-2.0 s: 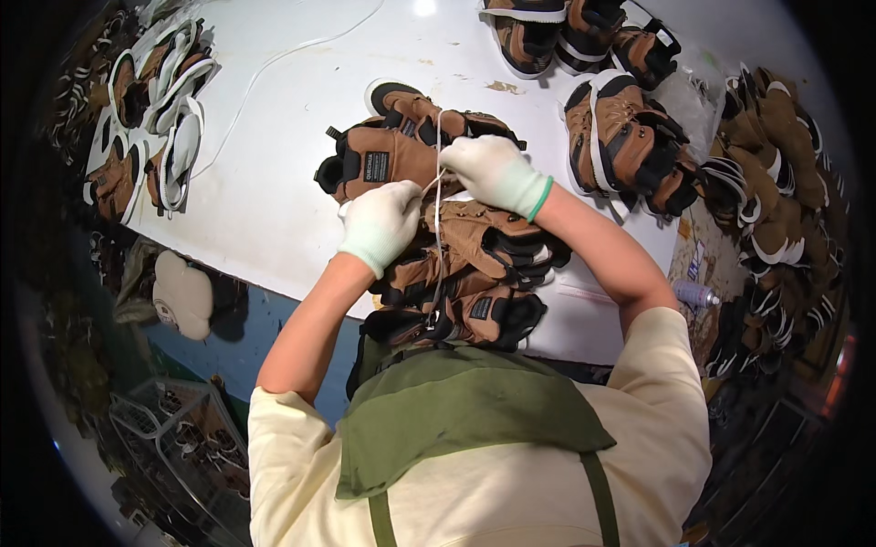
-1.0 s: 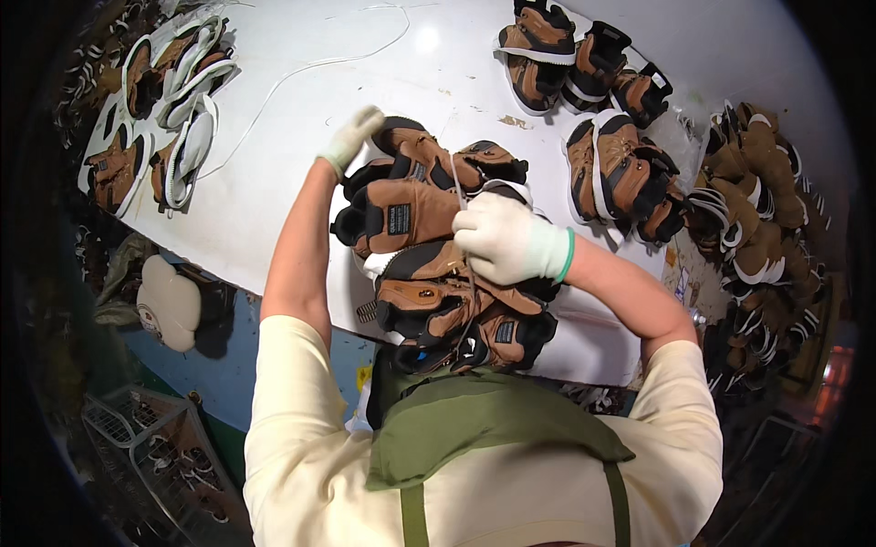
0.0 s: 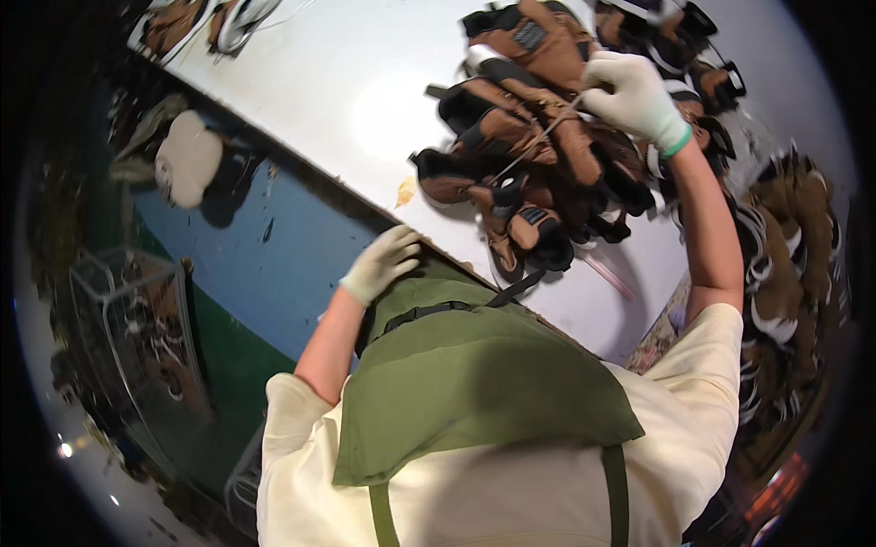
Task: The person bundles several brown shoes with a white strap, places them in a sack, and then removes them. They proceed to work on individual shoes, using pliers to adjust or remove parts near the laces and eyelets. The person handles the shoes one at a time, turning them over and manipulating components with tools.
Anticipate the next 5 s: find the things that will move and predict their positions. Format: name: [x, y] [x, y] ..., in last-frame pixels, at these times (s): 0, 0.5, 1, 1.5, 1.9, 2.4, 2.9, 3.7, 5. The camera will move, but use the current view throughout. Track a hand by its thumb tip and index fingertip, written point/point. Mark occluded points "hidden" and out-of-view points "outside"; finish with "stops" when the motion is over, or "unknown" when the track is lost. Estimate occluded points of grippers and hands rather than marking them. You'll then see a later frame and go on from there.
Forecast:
bundle of brown shoes tied with white strap: [534, 144] [540, 135] [519, 115] [470, 114] [273, 178] [230, 229] [320, 197] [330, 139] [327, 178]
olive green woven sack: hidden [369, 153] [369, 153] [369, 153] [369, 153] [369, 153] [369, 153] [364, 145] [361, 178]
left hand: [398, 237]/[409, 225] [507, 210]/[478, 185] [488, 190]/[451, 169] [432, 226]/[443, 211] [284, 295]/[287, 279] [216, 317]/[222, 310] [284, 204]/[290, 206] [339, 188]/[337, 181] [338, 250]/[337, 258]
right hand: [588, 91]/[591, 85] [609, 74]/[622, 66] [593, 47]/[607, 52] [508, 63]/[514, 56] [206, 180]/[209, 171] [194, 237]/[195, 235] [317, 205]/[318, 205] [366, 146]/[368, 140] [342, 192]/[350, 191]

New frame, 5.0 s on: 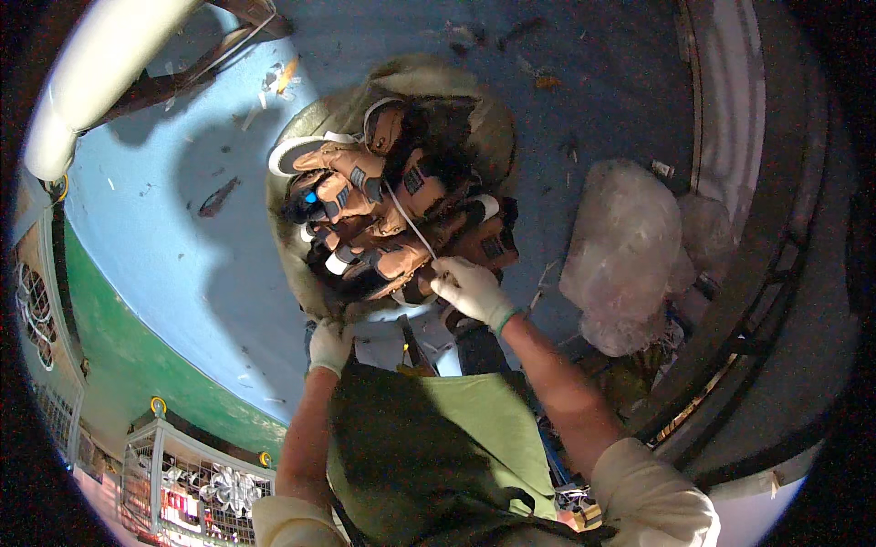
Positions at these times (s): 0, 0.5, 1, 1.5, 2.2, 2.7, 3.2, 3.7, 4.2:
bundle of brown shoes tied with white strap: [394, 208] [391, 213] [391, 213] [391, 213] [410, 219] [362, 236] [367, 226] [343, 224] [337, 222]
olive green woven sack: [397, 171] [383, 174] [367, 180] [365, 201] [382, 197] [323, 233] [322, 214] [297, 208] [319, 216]
left hand: [349, 328]/[340, 332] [266, 199]/[252, 201] [199, 215]/[205, 204] [249, 281]/[243, 271] [384, 356]/[387, 356] [350, 397]/[335, 403] [462, 278]/[469, 256] [406, 259]/[407, 233] [380, 259]/[379, 224]
right hand: [433, 281]/[437, 272] [498, 125]/[515, 119] [535, 138]/[539, 125] [540, 186]/[542, 174] [499, 243]/[491, 235] [485, 219]/[475, 210] [427, 297]/[429, 285] [392, 262]/[395, 242] [469, 250]/[475, 235]

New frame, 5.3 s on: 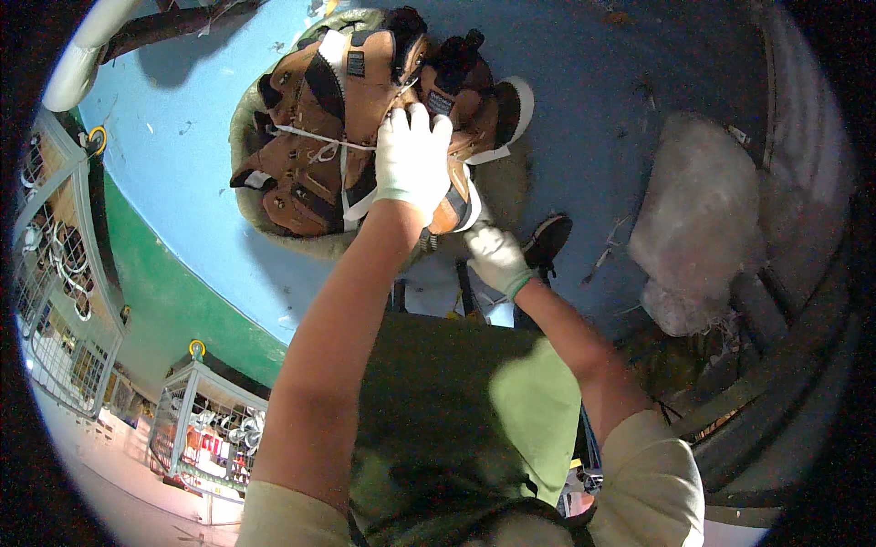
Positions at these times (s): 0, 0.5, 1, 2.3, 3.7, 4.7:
bundle of brown shoes tied with white strap: [370, 134] [374, 123] [368, 120] [380, 122] [338, 140] [338, 140]
olive green woven sack: [370, 157] [372, 149] [370, 148] [387, 167] [401, 133] [153, 269]
left hand: [432, 150]/[433, 123] [450, 151]/[436, 98] [436, 134]/[433, 86] [431, 163]/[434, 136] [284, 159]/[285, 164] [105, 412]/[112, 407]
right hand: [469, 254]/[471, 241] [427, 229]/[434, 202] [429, 190]/[436, 173] [519, 119]/[533, 104] [579, 171]/[594, 154] unknown

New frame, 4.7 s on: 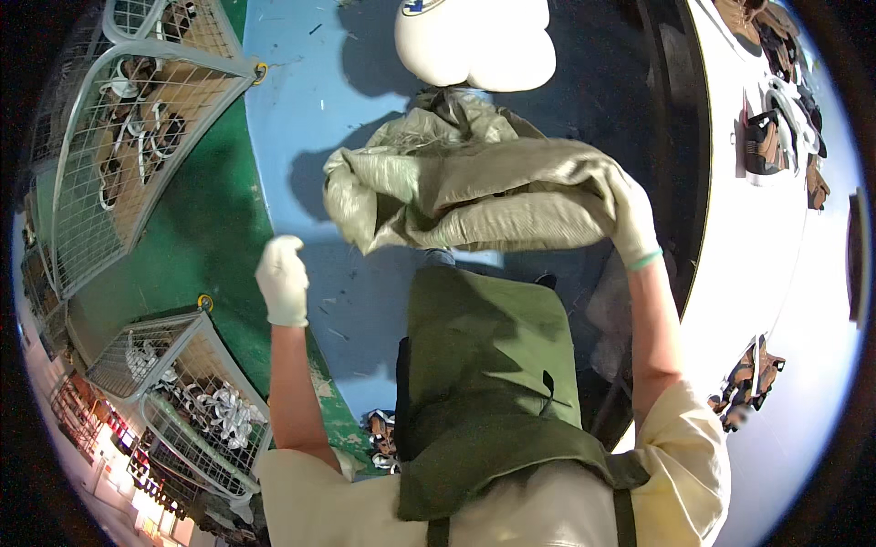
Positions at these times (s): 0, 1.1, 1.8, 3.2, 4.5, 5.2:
olive green woven sack: [463, 189] [459, 187] [396, 190] [385, 152] stops
brown high-top shoe: hidden hidden hidden hidden [699, 409] [696, 380]
left hand: [289, 246]/[299, 247] [451, 187]/[419, 131] [202, 209]/[214, 183] [412, 118]/[400, 94] [713, 399]/[706, 389] [701, 370]/[699, 361]
right hand: [611, 175]/[594, 168] [603, 153]/[573, 146] [540, 181]/[500, 192] [594, 358]/[592, 347] [693, 434]/[686, 428] [685, 425]/[687, 412]

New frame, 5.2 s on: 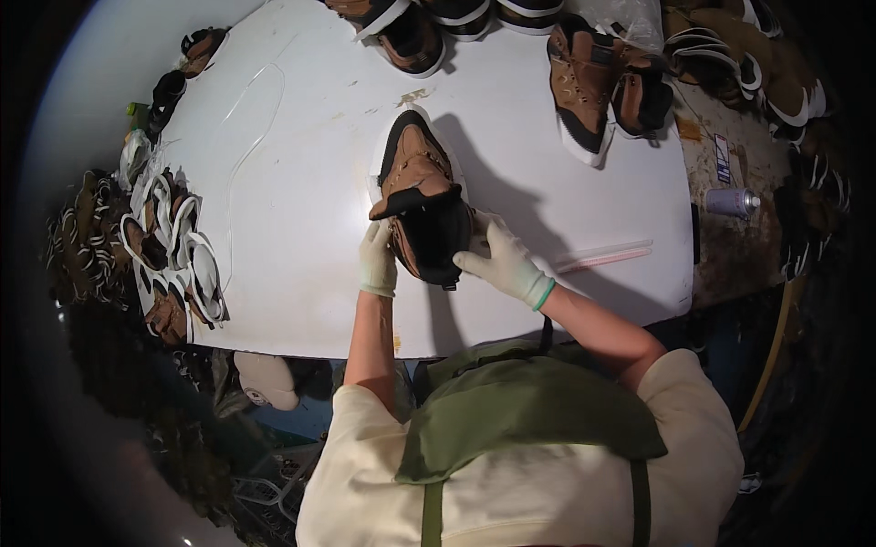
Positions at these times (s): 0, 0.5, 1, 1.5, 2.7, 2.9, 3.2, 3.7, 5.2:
brown high-top shoe: [422, 194] [418, 193] [396, 197] [419, 179] [445, 148] stops
brown high-top shoe: [449, 191] [443, 211] [447, 227] [487, 207] [485, 191] stops
brown high-top shoe: [582, 85] [582, 85] [582, 85] [582, 85] [582, 85] [582, 85] [573, 97] [616, 111] [553, 144]
brown high-top shoe: [641, 93] [641, 93] [641, 93] [634, 85] [646, 137] [644, 124] [652, 125] [728, 148] [637, 148]
left hand: [386, 220]/[391, 207] [397, 205]/[411, 190] [368, 215]/[380, 199] [401, 183]/[410, 170] [401, 73]/[388, 52] [609, 49]/[604, 11] [568, 64]/[566, 38] [570, 67]/[590, 59] [522, 173]/[519, 167]
right hand: [455, 257]/[469, 211] [433, 246]/[464, 202] [527, 197]/[532, 174] [584, 103]/[601, 98] [636, 185]/[632, 167] [635, 168]/[633, 150] [654, 193]/[657, 177] [701, 229]/[734, 202] [627, 166]/[643, 156]

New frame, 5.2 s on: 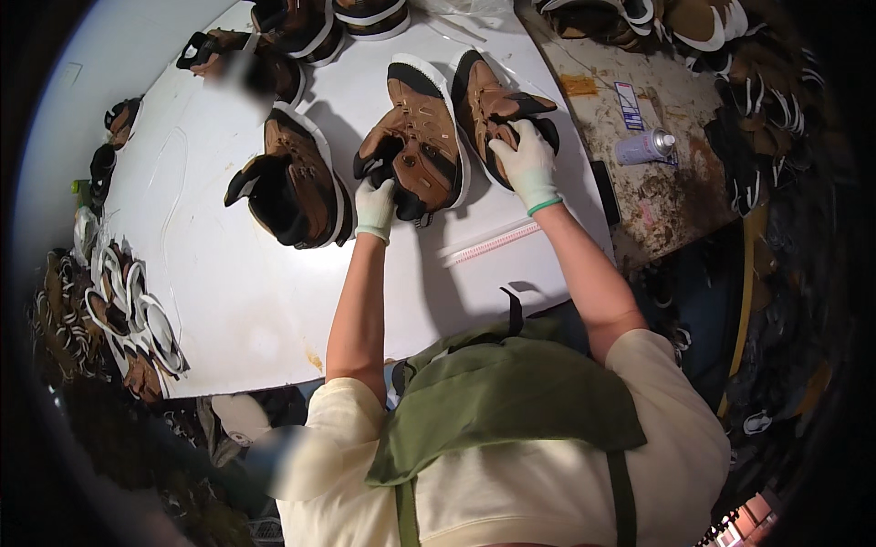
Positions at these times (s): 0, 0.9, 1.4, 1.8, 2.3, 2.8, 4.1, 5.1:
brown high-top shoe: [287, 182] [287, 182] [287, 182] [287, 182] [287, 182] [287, 182] [273, 232] [275, 246]
brown high-top shoe: [338, 205] [338, 205] [338, 205] [338, 205] [338, 205] [338, 205] [339, 185] [352, 177]
brown high-top shoe: [418, 141] [425, 139] [418, 137] [421, 140] [475, 62] [541, 106] [524, 129] [524, 129]
brown high-top shoe: [500, 120] [499, 125] [510, 126] [496, 121] [466, 164] [457, 130] stops
left hand: [392, 178]/[391, 173] [412, 169]/[393, 159] [400, 165]/[385, 154] [403, 168]/[387, 156] [423, 86]/[415, 96] [546, 151]/[529, 131] [305, 258]/[294, 255] [318, 297]/[314, 288]
right hand: [494, 141]/[513, 126] [533, 142]/[545, 136] [550, 136]/[552, 141] [525, 137]/[541, 131] [491, 148]/[499, 139] [577, 146]/[573, 125] [370, 183]/[382, 161] [392, 178]/[401, 159]

